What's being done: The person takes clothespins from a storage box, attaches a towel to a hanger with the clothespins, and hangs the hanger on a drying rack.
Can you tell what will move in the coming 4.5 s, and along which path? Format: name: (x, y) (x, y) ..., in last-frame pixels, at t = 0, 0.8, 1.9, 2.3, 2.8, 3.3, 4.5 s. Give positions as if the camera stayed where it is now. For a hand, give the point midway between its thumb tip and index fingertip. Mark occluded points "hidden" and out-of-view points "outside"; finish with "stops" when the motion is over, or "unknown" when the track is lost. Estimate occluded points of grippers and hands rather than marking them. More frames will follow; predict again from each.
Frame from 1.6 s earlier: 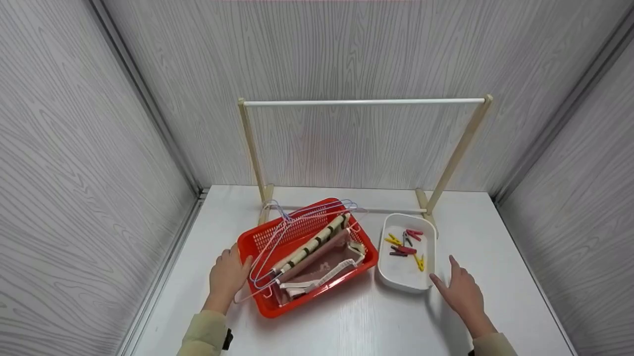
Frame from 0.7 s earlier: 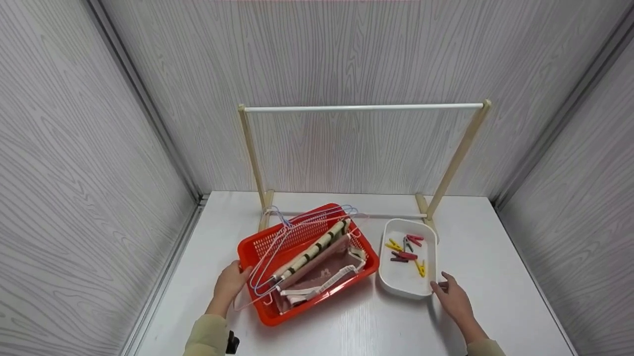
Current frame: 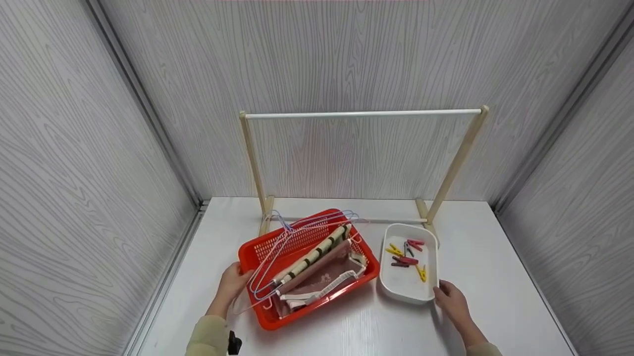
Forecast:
right hand: (433, 278) (433, 267) (439, 266) stops

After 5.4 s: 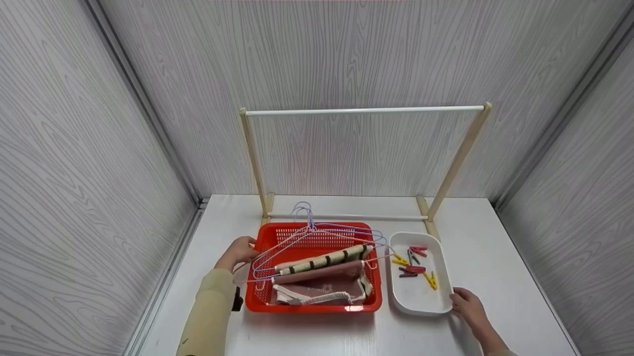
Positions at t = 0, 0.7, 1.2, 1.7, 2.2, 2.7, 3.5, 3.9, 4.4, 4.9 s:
right hand: (447, 285) (447, 283) (450, 274) (441, 264) (431, 261) (424, 259) (418, 257) (416, 257) stops

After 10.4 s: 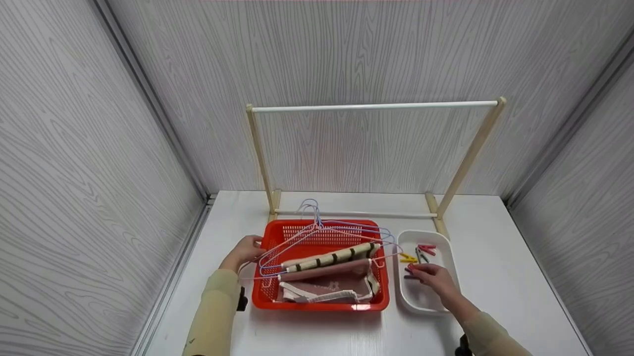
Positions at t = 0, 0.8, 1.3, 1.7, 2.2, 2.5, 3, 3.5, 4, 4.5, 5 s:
red clothespin: (412, 267) (408, 269) (406, 272) (404, 274) stops
left hand: (262, 242) (262, 241) (261, 242) (262, 241) (262, 241) (258, 246) (255, 253) (257, 257) (257, 258) (261, 266) (263, 268)
right hand: (407, 264) (402, 265) (400, 268) (399, 270) stops

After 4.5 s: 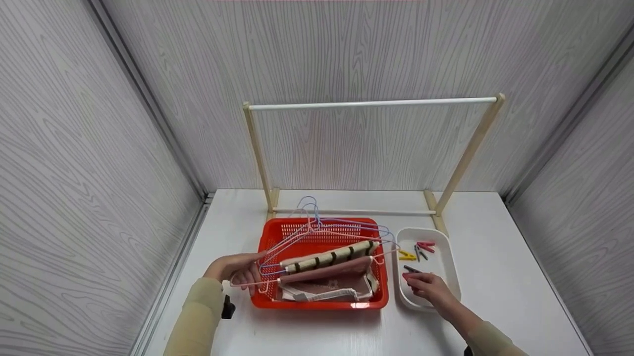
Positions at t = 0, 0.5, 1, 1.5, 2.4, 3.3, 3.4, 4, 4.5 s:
pink wire hanger: (314, 248) (315, 249) (317, 249) (317, 249) (322, 238) (324, 237) (324, 235) (327, 224) (333, 212)
pink floral towel: (326, 278) (326, 278) (328, 280) (328, 280) (326, 276) (325, 273) (325, 272) (326, 270) (331, 264)
left hand: (260, 265) (262, 267) (262, 269) (261, 268) (265, 258) (259, 249) (258, 247) (257, 234) (260, 221)

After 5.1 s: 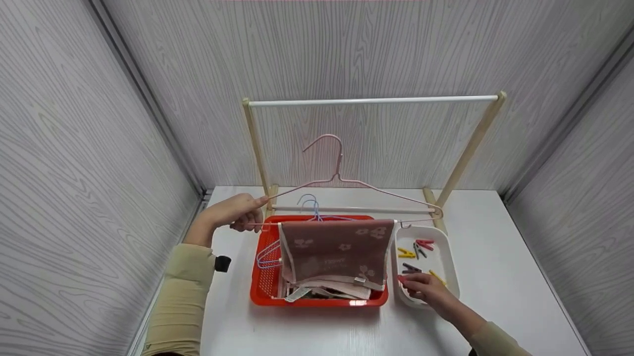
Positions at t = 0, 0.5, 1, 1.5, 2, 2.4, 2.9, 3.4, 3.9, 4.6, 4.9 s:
red clothespin: (401, 279) (401, 277) (402, 274) (401, 271) (401, 268) (400, 266) (396, 260) (391, 258) (383, 256) (373, 245) (362, 238)
right hand: (396, 276) (396, 274) (397, 271) (398, 267) (396, 263) (395, 260) (392, 256) (386, 252) (378, 249) (367, 237) (357, 229)

